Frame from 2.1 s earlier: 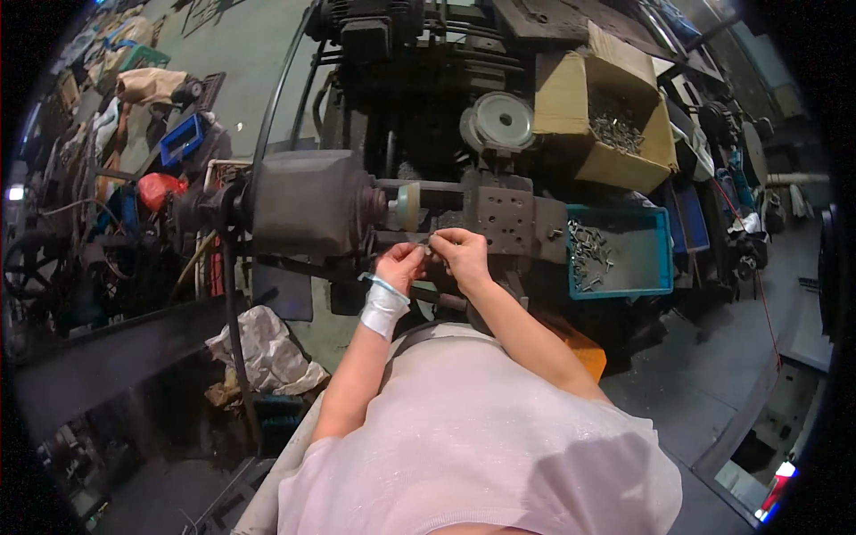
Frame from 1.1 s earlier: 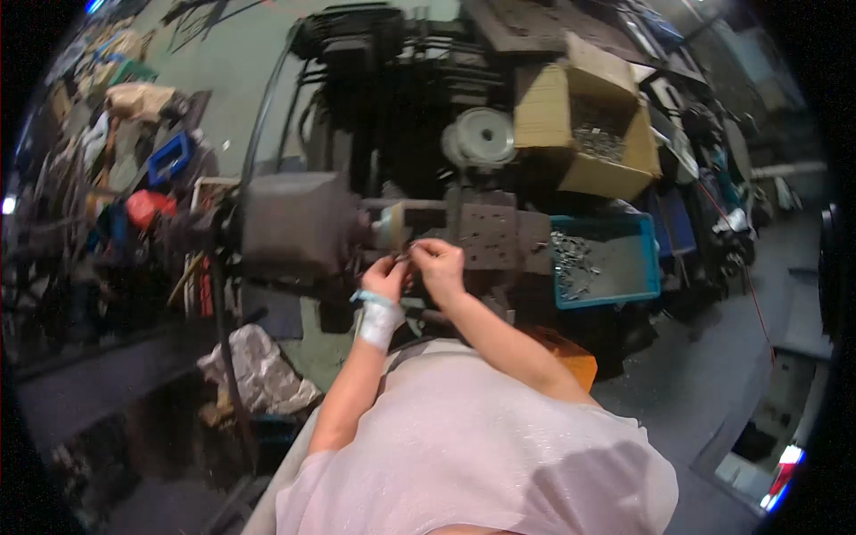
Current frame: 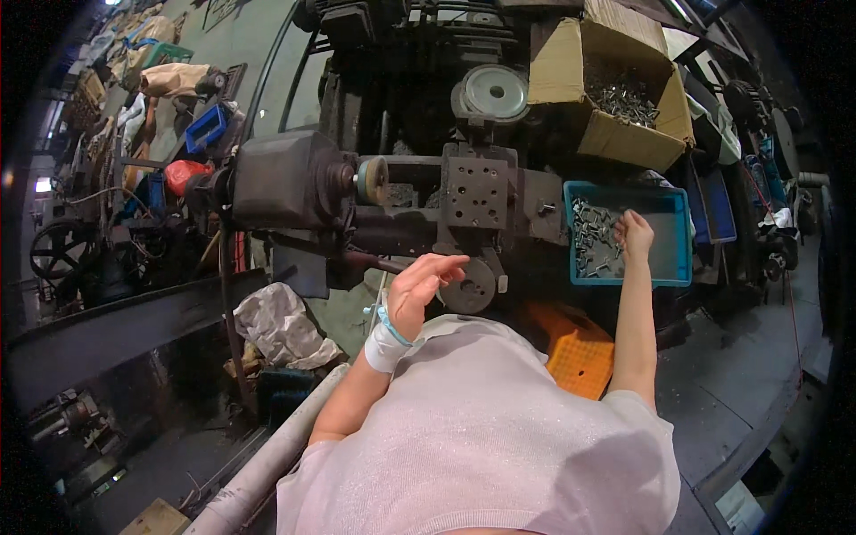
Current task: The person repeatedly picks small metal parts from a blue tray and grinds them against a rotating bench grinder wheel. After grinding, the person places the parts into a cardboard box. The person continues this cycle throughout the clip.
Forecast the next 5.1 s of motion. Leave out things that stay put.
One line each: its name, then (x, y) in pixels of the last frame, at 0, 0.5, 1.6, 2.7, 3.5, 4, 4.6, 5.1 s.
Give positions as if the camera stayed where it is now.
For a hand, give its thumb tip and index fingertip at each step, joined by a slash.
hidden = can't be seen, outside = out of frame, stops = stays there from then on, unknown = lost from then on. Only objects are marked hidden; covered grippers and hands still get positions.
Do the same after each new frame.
handful of small metal parts: (594, 237) (594, 237) (594, 237) (594, 237) (592, 242) (592, 243) (622, 242) (631, 237)
left hand: (435, 276)/(460, 264) (442, 281)/(469, 285) (407, 304)/(421, 306) (410, 301)/(421, 301) unknown
right hand: (627, 211)/(627, 209) (626, 228)/(627, 225) (575, 214)/(571, 200) (583, 249)/(580, 226) (585, 252)/(584, 233) (584, 254)/(583, 238) (634, 229)/(629, 225) (645, 219)/(631, 218)

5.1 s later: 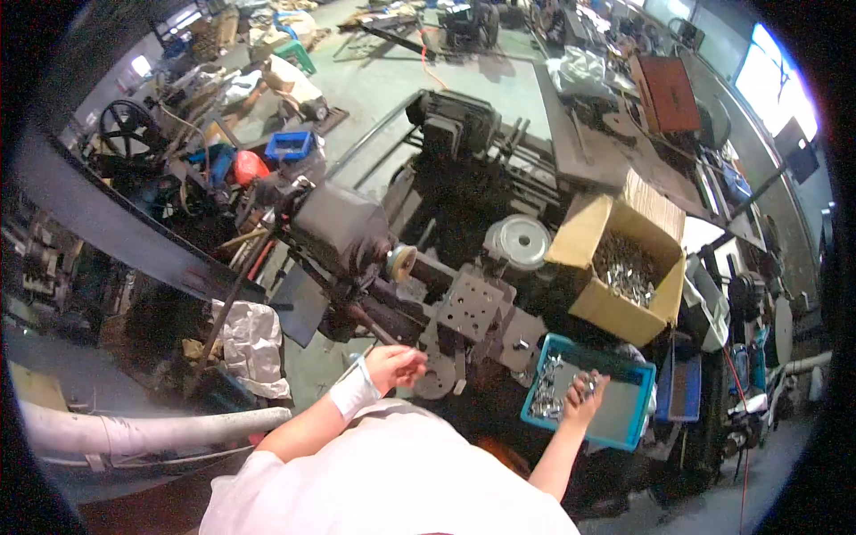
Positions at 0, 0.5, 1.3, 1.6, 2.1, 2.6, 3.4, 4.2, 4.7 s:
handful of small metal parts: (586, 388) (412, 339) (381, 330) (384, 320) (395, 317) (402, 303) stops
left hand: (411, 353)/(422, 361) (415, 325)/(433, 332) (379, 323)/(388, 331) (382, 322)/(388, 323) (394, 320)/(399, 316) (405, 303)/(405, 306) (404, 300)/(405, 300) stops
right hand: (605, 378)/(593, 374) (398, 345)/(400, 332) (379, 327)/(391, 323) (385, 318)/(389, 319) (405, 315)/(407, 313) (415, 295)/(419, 295) (418, 289)/(422, 288) stops

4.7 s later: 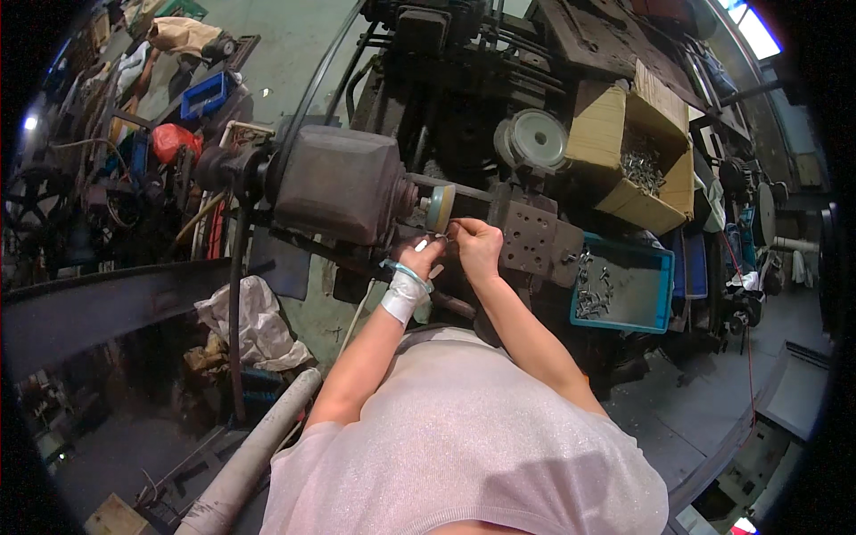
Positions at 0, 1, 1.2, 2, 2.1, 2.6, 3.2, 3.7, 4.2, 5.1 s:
handful of small metal parts: (436, 239) (449, 259) (448, 257) (439, 240) (439, 239) (440, 242) (439, 246) (438, 237) (435, 268) (446, 256)
left hand: (442, 241)/(440, 241) (442, 259)/(449, 254) (450, 264)/(452, 254) (446, 244)/(448, 241) (446, 243)/(448, 238) (444, 245)/(447, 248) (447, 249)/(445, 249) (444, 239)/(441, 240) (424, 239)/(449, 247) (449, 260)/(451, 256)
right hand: (454, 224)/(453, 223) (465, 247)/(460, 257) (460, 250)/(456, 263) (453, 225)/(451, 225) (454, 224)/(452, 224) (458, 228)/(455, 226) (456, 236)/(455, 234) (453, 225)/(452, 223) (459, 253)/(456, 253) (458, 244)/(458, 244)

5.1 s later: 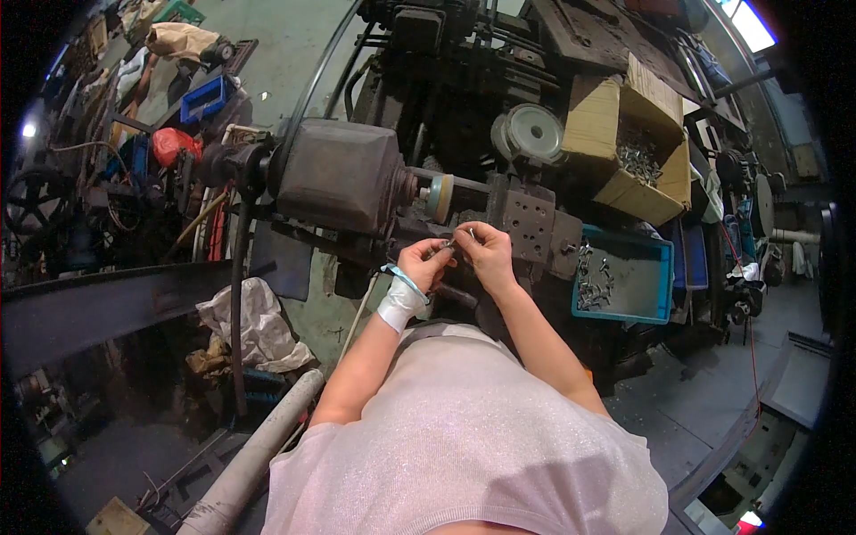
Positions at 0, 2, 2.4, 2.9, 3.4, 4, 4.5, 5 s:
handful of small metal parts: (447, 246) (443, 229) (443, 229) (430, 263) (443, 249) (446, 243) (442, 228) (444, 228)
left hand: (450, 250)/(451, 247) (443, 232)/(442, 236) (443, 230)/(442, 233) (416, 229)/(444, 243) (428, 235)/(450, 244) (444, 245)/(446, 243) (443, 231)/(445, 236) (441, 230)/(443, 238)
right hand: (458, 234)/(458, 235) (455, 214)/(454, 215) (453, 214)/(451, 214) (465, 233)/(464, 239) (450, 250)/(449, 245) (456, 238)/(455, 236) (455, 215)/(454, 217) (454, 215)/(452, 217)

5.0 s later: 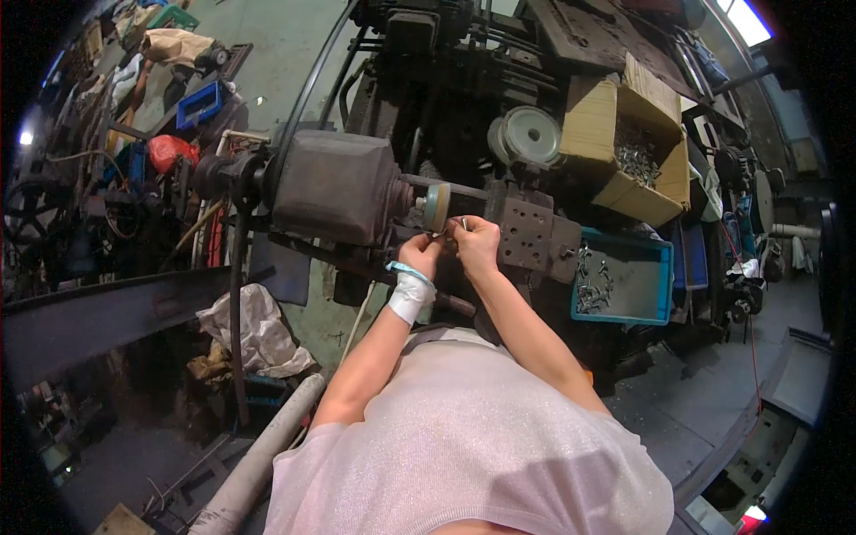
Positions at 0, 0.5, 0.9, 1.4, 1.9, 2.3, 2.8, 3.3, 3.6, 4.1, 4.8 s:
handful of small metal parts: (441, 235) (444, 248) (441, 236) (441, 235) (427, 272) (442, 254) (442, 259) (443, 249) (440, 237) (440, 236) (445, 245)
left hand: (438, 238)/(441, 245) (439, 245)/(441, 253) (442, 238)/(444, 239) (440, 236)/(442, 240) (413, 243)/(437, 248) (423, 250)/(436, 248) (447, 264)/(447, 255) (445, 254)/(446, 253) (442, 241)/(442, 250) (440, 237)/(442, 244) (443, 247)/(445, 250)
right hand: (451, 222)/(450, 224) (455, 235)/(451, 234) (450, 221)/(449, 222) (450, 222)/(447, 221) (435, 279)/(435, 267) (454, 253)/(450, 258) (453, 257)/(455, 248) (456, 238)/(454, 241) (451, 224)/(451, 227) (450, 222)/(449, 226) (454, 233)/(453, 233)

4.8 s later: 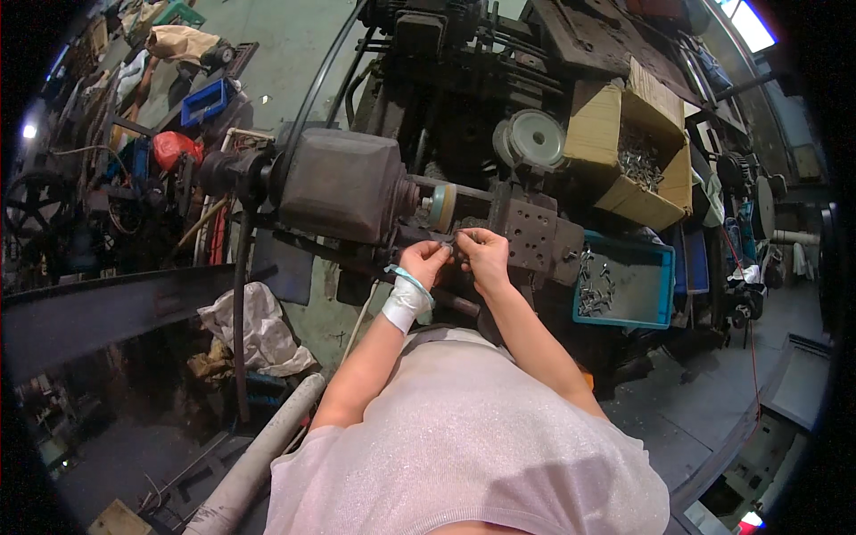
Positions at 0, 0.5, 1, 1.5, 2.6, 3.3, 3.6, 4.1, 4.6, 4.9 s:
handful of small metal parts: (449, 246) (444, 236) (485, 249) (440, 271) (445, 237) (455, 239) (450, 248) (448, 237) (446, 234) (453, 238)
left hand: (448, 248)/(449, 251) (445, 237)/(446, 246) (434, 254)/(443, 245) (437, 283)/(440, 241) (448, 242)/(450, 249) (446, 241)/(450, 253) (438, 246)/(446, 255) (446, 241)/(448, 252) (448, 235)/(448, 245) (443, 240)/(446, 251)
right hand: (459, 233)/(457, 234) (454, 222)/(454, 222) (490, 224)/(480, 228) (447, 276)/(449, 269) (457, 225)/(455, 224) (462, 227)/(459, 226) (461, 237)/(457, 234) (455, 226)/(454, 228) (456, 222)/(455, 224) (463, 224)/(460, 226)

